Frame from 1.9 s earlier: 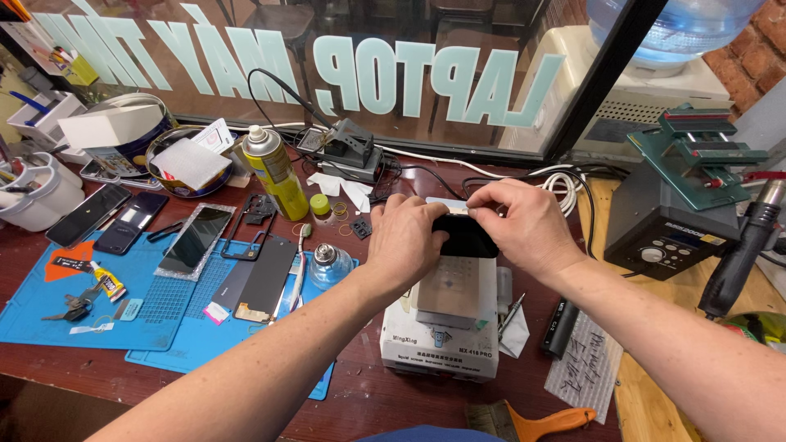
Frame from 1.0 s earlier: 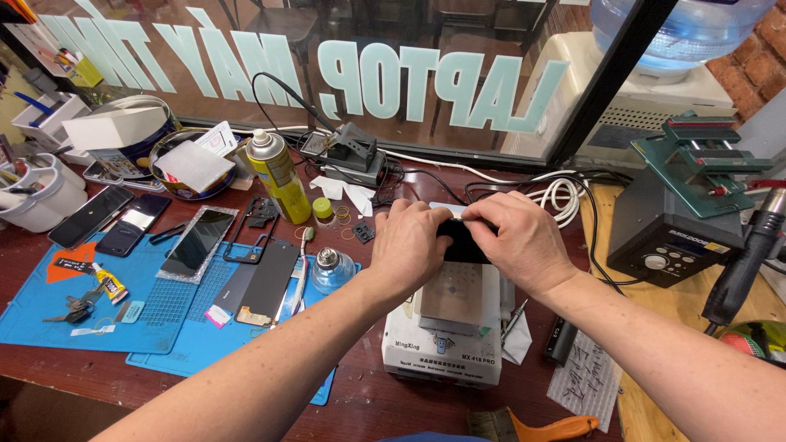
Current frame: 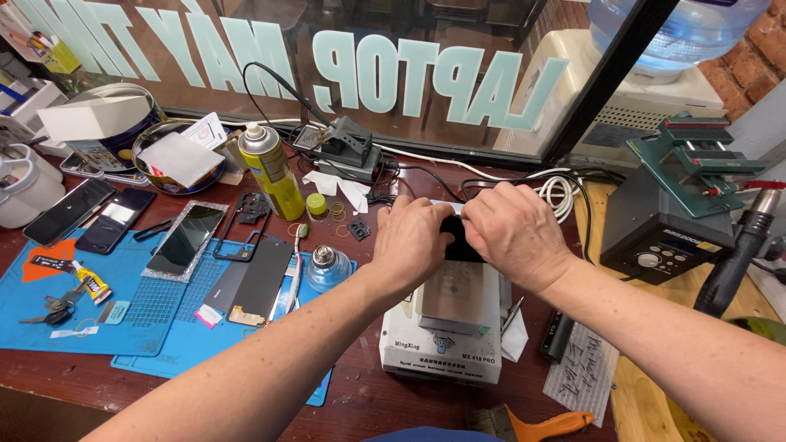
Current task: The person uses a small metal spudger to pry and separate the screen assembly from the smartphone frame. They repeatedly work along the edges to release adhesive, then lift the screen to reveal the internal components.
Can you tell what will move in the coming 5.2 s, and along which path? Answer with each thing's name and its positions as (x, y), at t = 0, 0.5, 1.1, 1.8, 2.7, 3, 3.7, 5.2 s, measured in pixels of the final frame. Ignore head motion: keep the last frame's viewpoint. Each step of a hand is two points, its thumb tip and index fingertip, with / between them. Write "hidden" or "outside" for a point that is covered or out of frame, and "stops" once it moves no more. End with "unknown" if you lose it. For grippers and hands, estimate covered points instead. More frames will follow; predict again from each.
black smartphone: (456, 238) (455, 239) (459, 238) (457, 238) (452, 227) (441, 219) (468, 224) (471, 224)
left hand: (447, 238)/(450, 221) (447, 242)/(451, 220) (446, 240)/(450, 218) (446, 239)/(449, 218) (444, 230)/(438, 205) (436, 189)/(426, 186) (478, 189)/(470, 164) (479, 190)/(473, 166)
right hand: (466, 225)/(473, 219) (475, 212)/(476, 207) (472, 220)/(478, 216) (466, 223)/(474, 216) (468, 220)/(475, 211) (477, 216)/(483, 213) (499, 232)/(502, 232) (502, 238)/(502, 239)

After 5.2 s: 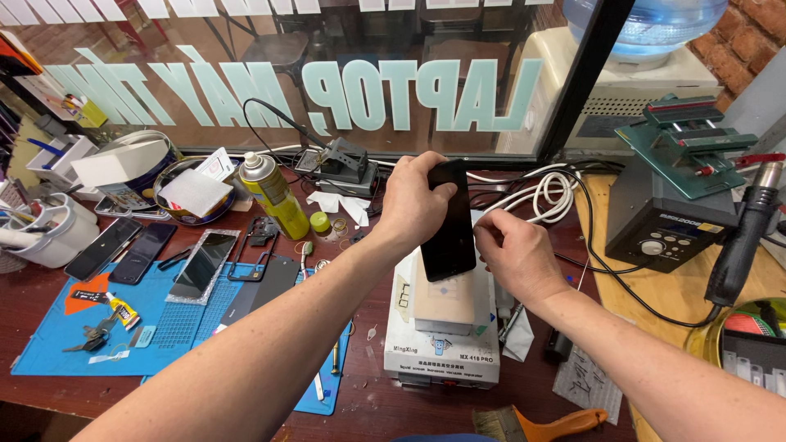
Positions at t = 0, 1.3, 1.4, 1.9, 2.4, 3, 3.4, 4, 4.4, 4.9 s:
left hand: (450, 189)/(443, 167) (452, 190)/(447, 168) (453, 190)/(448, 167) (453, 189)/(448, 168) (453, 189)/(447, 166) (450, 185)/(443, 162) (449, 185)/(440, 162) (445, 185)/(438, 163) (445, 186)/(438, 167) (399, 177)/(401, 169)
right hand: (476, 231)/(478, 233) (478, 227)/(481, 232) (478, 229)/(482, 232) (481, 241)/(485, 238) (482, 255)/(480, 254) (480, 247)/(482, 247) (475, 222)/(479, 221) (481, 251)/(483, 250) (480, 228)/(481, 227) (520, 217)/(506, 218)

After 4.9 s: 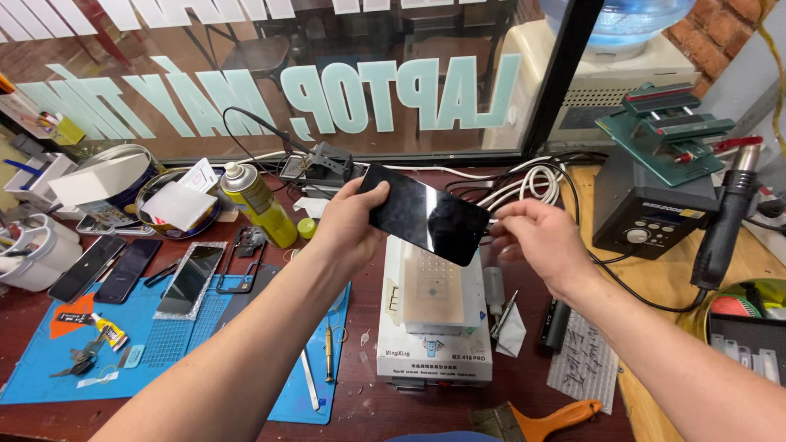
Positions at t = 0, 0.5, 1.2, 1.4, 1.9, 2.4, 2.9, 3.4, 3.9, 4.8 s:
black smartphone: (425, 215) (433, 222) (352, 241) (340, 230) (337, 225) (358, 225) (353, 221) (338, 215) (335, 215) (354, 237)
small thin metal spudger: (493, 222) hidden hidden hidden (414, 265) hidden hidden hidden hidden hidden
left hand: (383, 183)/(385, 174) (379, 215)/(400, 210) (303, 206)/(369, 226) (312, 214)/(359, 217) (309, 209)/(354, 213) (336, 214)/(365, 228) (333, 210)/(364, 226) (326, 204)/(353, 212) (306, 206)/(348, 204) (329, 209)/(377, 225)
right hand: (505, 217)/(492, 219) (477, 212)/(468, 209) (463, 184)/(447, 194) (451, 232)/(457, 217) (411, 275)/(421, 263) (348, 208)/(359, 227) (349, 235)/(353, 246) (340, 235)/(341, 225) (335, 261)/(342, 247) (364, 183)/(388, 138)

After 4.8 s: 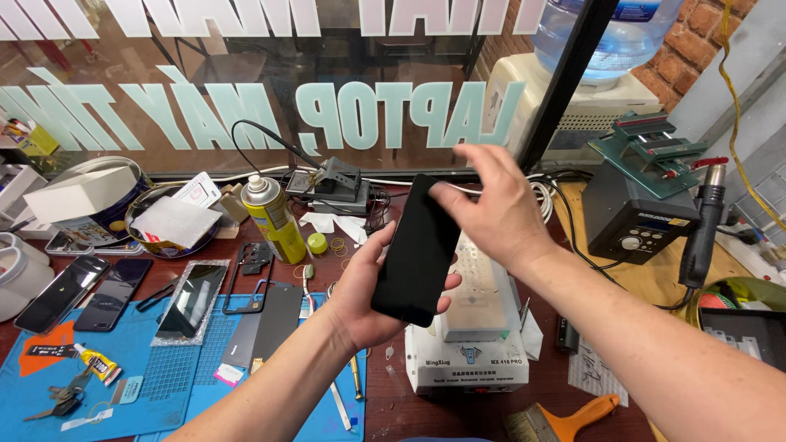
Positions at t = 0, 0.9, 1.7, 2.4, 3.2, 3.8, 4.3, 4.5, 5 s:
black smartphone: (419, 249) (415, 250) (411, 250) (393, 240) (466, 279) (484, 290) stops
small thin metal spudger: hidden hidden hidden (483, 276) (509, 247) (503, 248) (451, 262) (431, 266) (418, 279)
left hand: (393, 222)/(441, 237) (393, 226)/(433, 239) (383, 221)/(432, 237) (387, 234)/(399, 237) (457, 271)/(462, 268) (472, 288)/(456, 282) (437, 251)/(441, 260) (422, 257)/(426, 262) (410, 260)/(413, 264)
right hand: (435, 195)/(457, 153) (419, 225)/(444, 184) (439, 215)/(456, 191) (488, 285)/(498, 278) (516, 252)/(514, 255) (521, 257)/(517, 260) (461, 263)/(455, 263) (445, 277)/(435, 273) (426, 287)/(423, 286)

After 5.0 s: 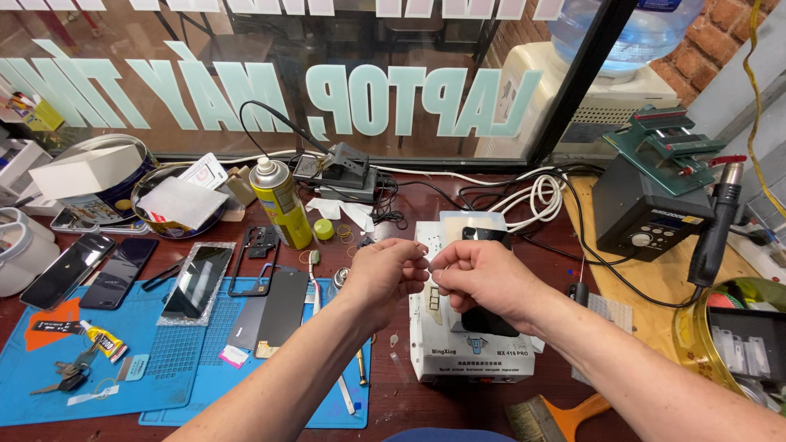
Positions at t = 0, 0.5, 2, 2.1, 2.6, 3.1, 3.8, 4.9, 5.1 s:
black smartphone: (489, 282) (489, 282) (492, 283) (496, 279) (506, 263) (498, 261) (476, 219) (476, 233) (478, 232)
left hand: (420, 247)/(423, 251) (412, 239)/(416, 242) (398, 311)/(400, 307) (401, 282)/(400, 279) (480, 211)/(463, 210) (447, 197)/(442, 203) (458, 210)/(463, 215) (475, 221)/(481, 210) (478, 221)/(483, 210)
right hand: (436, 276)/(432, 274) (432, 266)/(434, 279) (463, 282)/(503, 229) (466, 280)/(509, 219) (486, 285)/(516, 200) (490, 284)/(516, 203) (488, 240)/(498, 235) (497, 203)/(492, 205) (496, 200)/(493, 206)

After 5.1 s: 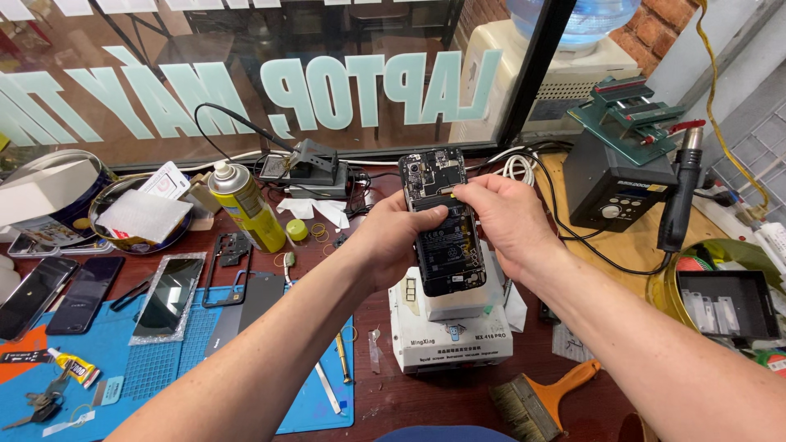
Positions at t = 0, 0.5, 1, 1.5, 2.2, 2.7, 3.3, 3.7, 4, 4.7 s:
black smartphone: (442, 221) (444, 221) (412, 211) (414, 211) (433, 203) (454, 223) (454, 252) (455, 259) (444, 260) (444, 260)
left hand: (442, 209)/(447, 197) (438, 204)/(447, 197) (405, 189)/(417, 185) (413, 203)/(415, 191) (432, 186)/(435, 192) (433, 214)/(438, 206) (445, 228)/(450, 223) (446, 243)/(445, 226) (368, 270)/(369, 270) (355, 358)/(335, 349)
right hand: (458, 187)/(456, 193) (458, 187)/(452, 190) (466, 239)/(448, 237) (463, 245)/(452, 240) (465, 215)/(451, 225) (473, 235)/(456, 233) (547, 237)/(541, 241) (513, 236)/(507, 234) (479, 238)/(473, 232) (450, 261)/(447, 257)

